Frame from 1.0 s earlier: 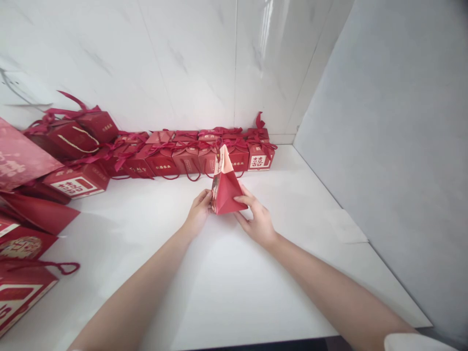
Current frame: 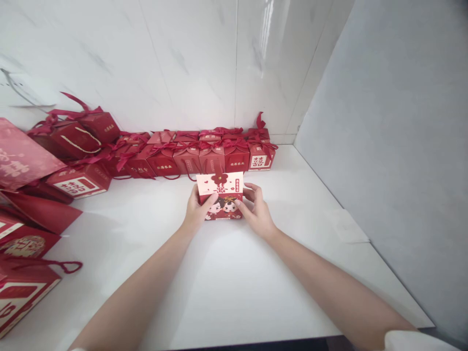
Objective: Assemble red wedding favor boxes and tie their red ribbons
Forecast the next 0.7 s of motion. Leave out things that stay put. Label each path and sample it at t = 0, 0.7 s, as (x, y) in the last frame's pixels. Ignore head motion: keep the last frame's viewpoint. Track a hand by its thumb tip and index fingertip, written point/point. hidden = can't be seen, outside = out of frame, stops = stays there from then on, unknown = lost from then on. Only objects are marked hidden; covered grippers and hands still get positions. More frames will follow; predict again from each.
left hand: (216, 193)/(209, 184) (222, 200)/(216, 190)
right hand: (237, 202)/(244, 185) (238, 179)/(234, 181)

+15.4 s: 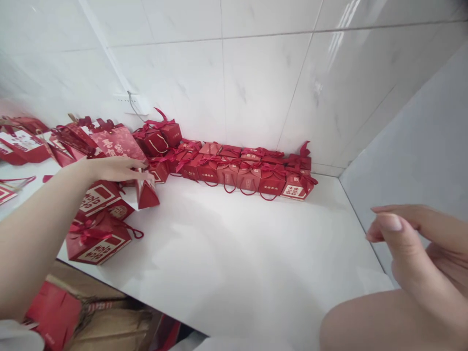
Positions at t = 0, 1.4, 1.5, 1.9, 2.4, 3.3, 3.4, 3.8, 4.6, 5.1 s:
red favor box with clear window and white wedding label: hidden (270, 219) (271, 218) (271, 219) (269, 219) (263, 202) stops

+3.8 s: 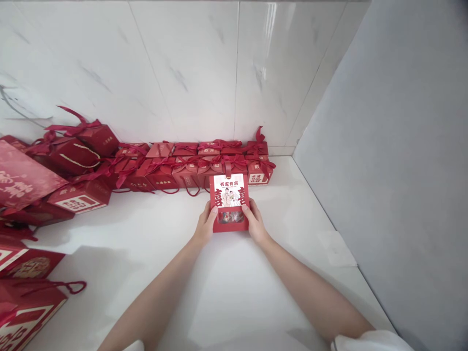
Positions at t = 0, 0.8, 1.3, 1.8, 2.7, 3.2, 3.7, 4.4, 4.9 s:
red favor box with clear window and white wedding label: (230, 202) (229, 202) (229, 202) (225, 203) (223, 221) stops
left hand: (217, 206)/(219, 196) (216, 206)/(219, 197) (216, 206)/(218, 197) (207, 205)/(208, 195) (222, 210)/(220, 209) (222, 216)/(218, 219) (215, 216)/(216, 217) (215, 217)/(218, 219) (215, 217)/(220, 221)
right hand: (244, 203)/(241, 197) (243, 204)/(241, 196) (243, 204)/(241, 197) (243, 208)/(240, 196) (232, 213)/(226, 207) (227, 216)/(230, 218) (233, 216)/(229, 216) stops

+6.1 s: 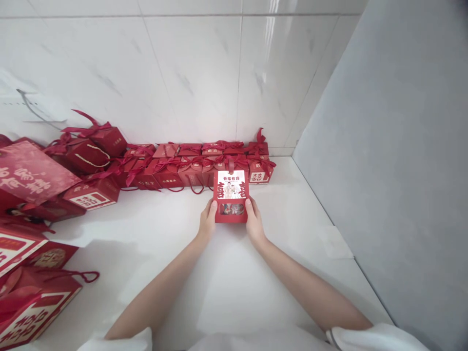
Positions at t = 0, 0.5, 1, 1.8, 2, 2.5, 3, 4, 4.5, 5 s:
left hand: (216, 202)/(222, 197) (219, 198)/(228, 195) (220, 196)/(226, 191) (215, 193)/(222, 192) (215, 193)/(222, 192) (218, 198)/(223, 193) (240, 217)/(231, 195) (222, 198)/(228, 191) stops
right hand: (249, 200)/(244, 193) (250, 198)/(244, 193) (248, 196)/(242, 190) (240, 202)/(238, 192) (240, 201)/(237, 192) (243, 199)/(239, 193) (256, 193)/(250, 185) (256, 193)/(248, 190) stops

